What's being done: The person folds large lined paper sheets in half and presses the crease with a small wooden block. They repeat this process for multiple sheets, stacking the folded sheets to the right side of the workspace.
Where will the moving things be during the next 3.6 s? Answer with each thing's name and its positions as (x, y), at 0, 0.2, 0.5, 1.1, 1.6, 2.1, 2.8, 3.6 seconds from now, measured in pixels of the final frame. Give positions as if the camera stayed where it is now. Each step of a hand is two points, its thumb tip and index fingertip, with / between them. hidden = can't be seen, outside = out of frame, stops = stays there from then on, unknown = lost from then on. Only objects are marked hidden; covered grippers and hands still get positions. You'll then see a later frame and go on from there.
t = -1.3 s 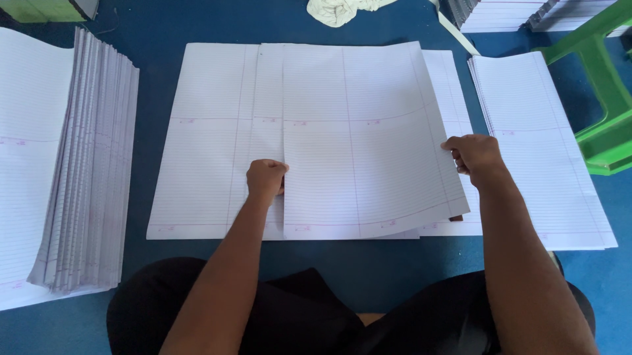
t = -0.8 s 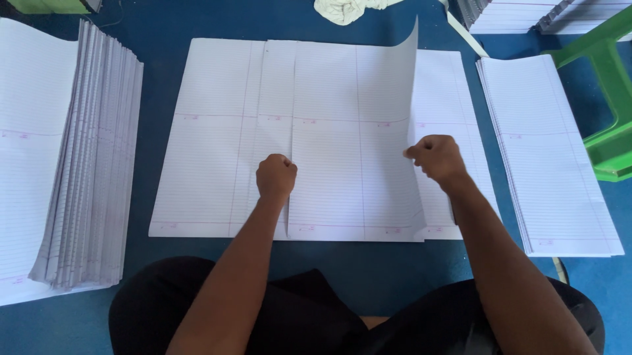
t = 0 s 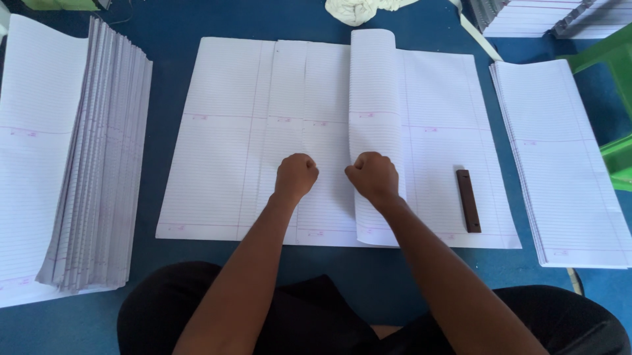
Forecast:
large lined paper sheet: (371, 138) (365, 140) (359, 140) (354, 140) (348, 142) (346, 143) (343, 143) (340, 145)
left hand: (312, 170)/(313, 171) (327, 168)/(321, 170) (330, 163)/(323, 179) (320, 170)/(317, 172) (309, 170)/(309, 173) (308, 169)/(303, 169) (302, 170)/(294, 160) (295, 168)/(294, 161)
right hand: (352, 170)/(358, 178) (339, 175)/(345, 182) (326, 178)/(334, 186) (324, 176)/(332, 179) (362, 163)/(384, 138) (360, 166)/(383, 142) (369, 156)/(378, 137) (362, 159)/(372, 137)

